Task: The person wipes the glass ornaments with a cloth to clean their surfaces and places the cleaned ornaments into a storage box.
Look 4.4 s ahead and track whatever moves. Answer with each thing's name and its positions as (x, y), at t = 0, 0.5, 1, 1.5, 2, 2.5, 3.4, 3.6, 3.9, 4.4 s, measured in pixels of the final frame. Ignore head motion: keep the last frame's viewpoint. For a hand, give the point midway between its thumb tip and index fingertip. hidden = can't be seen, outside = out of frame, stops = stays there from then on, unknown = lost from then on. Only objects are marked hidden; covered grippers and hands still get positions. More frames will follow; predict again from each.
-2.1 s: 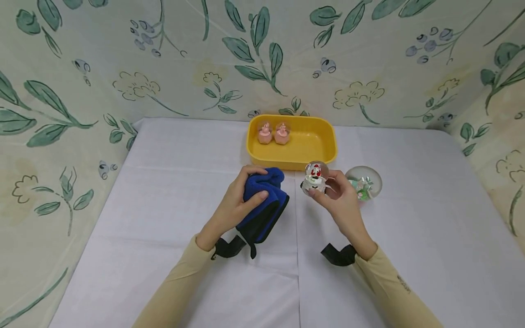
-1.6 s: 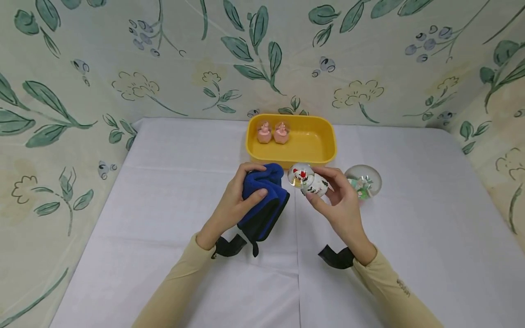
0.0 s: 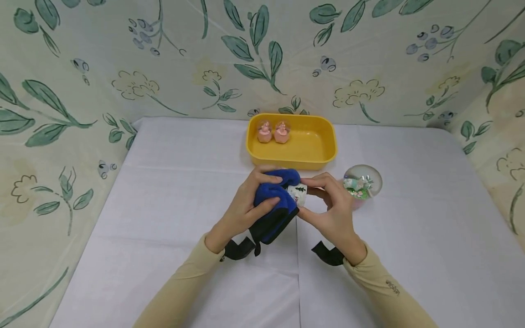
left hand: (283, 190) (275, 183) stops
right hand: (303, 194) (297, 192) (300, 197) (297, 195) (300, 195) (296, 198) stops

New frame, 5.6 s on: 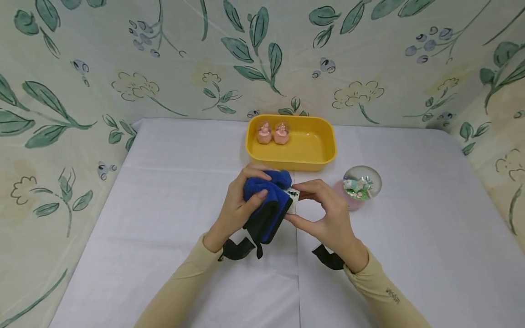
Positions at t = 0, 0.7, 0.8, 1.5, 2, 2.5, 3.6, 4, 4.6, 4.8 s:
blue and black cloth: (267, 204) (267, 203) (268, 203) (272, 204) (267, 200) (260, 194) (261, 195) (266, 197) (270, 202) (273, 204)
small Santa snow globe with white base: (285, 196) (285, 195) (285, 196) (288, 196) (289, 195) (297, 190) (308, 189) (302, 192) (295, 196) (294, 196)
left hand: (272, 185) (271, 184) (272, 184) (279, 192) (269, 183) (260, 176) (259, 175) (268, 178) (274, 180) (279, 186)
right hand: (296, 202) (295, 199) (295, 199) (300, 200) (300, 196) (308, 193) (307, 188) (304, 192) (299, 198) (303, 199)

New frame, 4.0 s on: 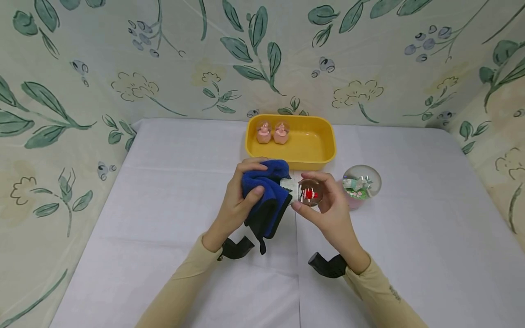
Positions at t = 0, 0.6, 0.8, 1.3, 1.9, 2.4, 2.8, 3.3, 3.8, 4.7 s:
blue and black cloth: (266, 197) (269, 201) (273, 204) (275, 205) (272, 204) (272, 207) (268, 204) (272, 208) (268, 204) (266, 204)
small Santa snow globe with white base: (302, 191) (294, 195) (293, 196) (296, 197) (294, 198) (295, 199) (292, 198) (295, 202) (291, 200) (291, 196)
left hand: (267, 178) (273, 180) (278, 185) (282, 189) (277, 183) (278, 187) (272, 180) (276, 186) (271, 180) (269, 179)
right hand: (303, 191) (299, 197) (302, 198) (303, 196) (299, 199) (297, 199) (295, 199) (299, 200) (294, 201) (292, 199)

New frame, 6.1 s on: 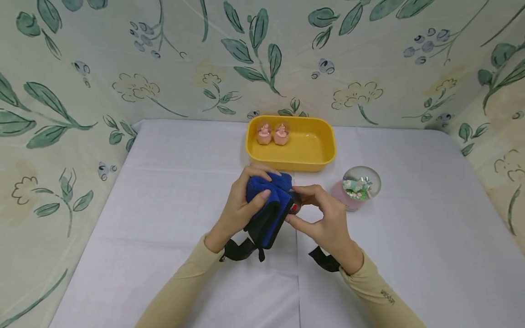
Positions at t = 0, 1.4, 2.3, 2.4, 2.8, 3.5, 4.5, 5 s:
blue and black cloth: (268, 208) (268, 206) (270, 208) (271, 207) (273, 205) (266, 200) (255, 199) (256, 201)
small Santa snow globe with white base: (292, 201) (293, 198) (293, 203) (293, 201) (295, 197) (295, 190) (305, 164) (303, 141)
left hand: (273, 185) (272, 183) (275, 186) (276, 187) (278, 188) (269, 180) (257, 179) (259, 182)
right hand: (295, 203) (296, 197) (296, 203) (297, 201) (298, 197) (301, 188) (314, 155) (310, 131)

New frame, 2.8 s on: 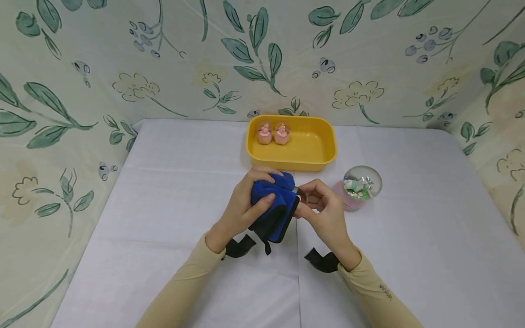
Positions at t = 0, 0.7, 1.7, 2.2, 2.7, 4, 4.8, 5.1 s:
blue and black cloth: (273, 206) (266, 200) (255, 199) (256, 202) (258, 204) (263, 206) stops
small Santa snow globe with white base: (295, 197) (295, 190) (305, 165) (303, 141) (302, 131) (301, 133) stops
left hand: (278, 189) (268, 180) (257, 179) (258, 182) (262, 186) (268, 187) stops
right hand: (298, 197) (301, 188) (314, 155) (311, 131) (310, 120) (307, 124) (304, 128) (305, 129)

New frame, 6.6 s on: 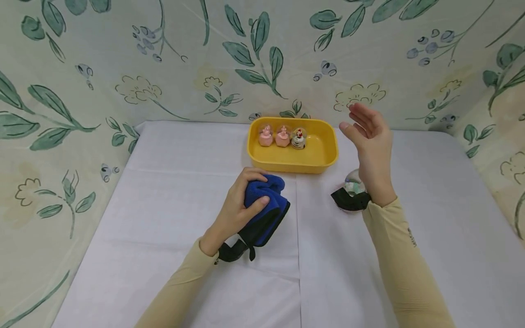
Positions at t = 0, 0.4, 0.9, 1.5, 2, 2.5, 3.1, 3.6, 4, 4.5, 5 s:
blue and black cloth: (265, 210) (264, 210) (264, 210) (264, 211) (264, 211) (264, 211) (263, 211) (261, 209) (260, 206) (259, 203) (256, 196)
large snow globe with pink base: (355, 187) (355, 187) (355, 187) (355, 187) (355, 187) (359, 192) (359, 192) (357, 188) (368, 179) (359, 180) (336, 194)
left hand: (271, 189) (270, 189) (270, 189) (270, 190) (270, 190) (270, 190) (270, 189) (267, 187) (265, 185) (262, 182) (257, 176)
right hand: (352, 112) (377, 135) (392, 157) (383, 181) (374, 193) (363, 197) (359, 197) (361, 197) (367, 188) (370, 189) (356, 191)

